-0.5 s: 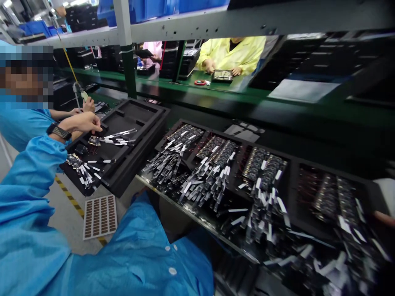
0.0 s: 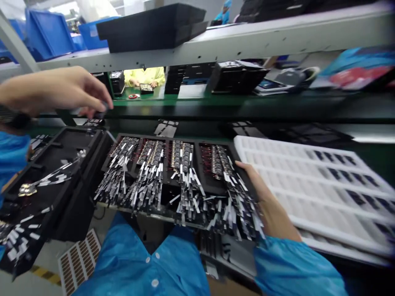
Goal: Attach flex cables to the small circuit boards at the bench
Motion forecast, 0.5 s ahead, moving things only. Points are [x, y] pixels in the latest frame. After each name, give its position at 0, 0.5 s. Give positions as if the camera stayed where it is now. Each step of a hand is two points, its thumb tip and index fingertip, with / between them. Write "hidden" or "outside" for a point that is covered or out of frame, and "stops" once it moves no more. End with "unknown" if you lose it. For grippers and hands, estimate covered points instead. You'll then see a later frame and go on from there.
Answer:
small circuit board with flex cable: [96, 123] [186, 120]
left hand: [100, 107]/[99, 108] [191, 104]/[187, 106]

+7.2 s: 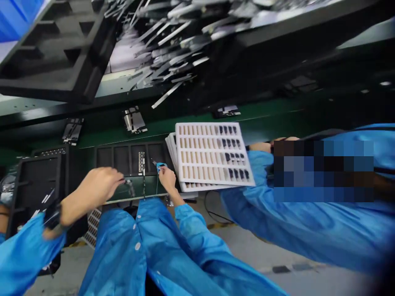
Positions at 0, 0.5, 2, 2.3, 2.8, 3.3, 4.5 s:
small circuit board with flex cable: [128, 184] [130, 124] [113, 136] [111, 135] [112, 131] hidden hidden
left hand: [121, 180]/[125, 182] [131, 128]/[131, 127] [112, 141]/[109, 139] [109, 135]/[107, 134] [109, 132]/[110, 129] [129, 138]/[131, 135] [167, 231]/[164, 227]
right hand: [161, 171]/[159, 169] [161, 169]/[161, 161] [173, 198]/[171, 190] [172, 199]/[171, 189] [172, 200]/[173, 190] [160, 199]/[155, 190] [166, 208]/[184, 189]

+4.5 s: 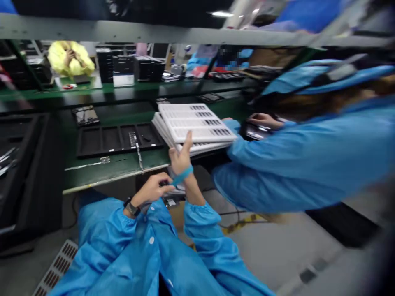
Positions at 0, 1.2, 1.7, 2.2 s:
left hand: [178, 188]/[172, 188] [137, 190]/[135, 191] unknown
right hand: [171, 147]/[184, 129] [173, 125]/[178, 123] [164, 96]/[163, 99] [165, 108]/[164, 113]

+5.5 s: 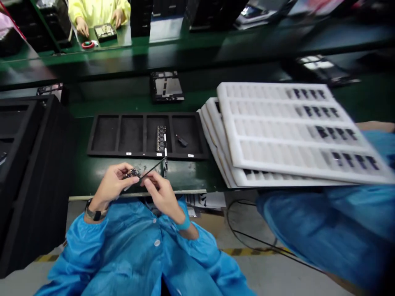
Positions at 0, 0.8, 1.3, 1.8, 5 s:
small circuit board with flex cable and thin wire: [133, 174] [133, 170] [138, 170] [141, 158] hidden
left hand: [140, 177]/[133, 174] [139, 170]/[130, 174] [143, 169]/[138, 172] [149, 156]/[143, 161] unknown
right hand: [145, 181]/[142, 184] [136, 170]/[142, 181] [143, 166]/[145, 179] [163, 162]/[161, 177] [130, 168]/[139, 169]

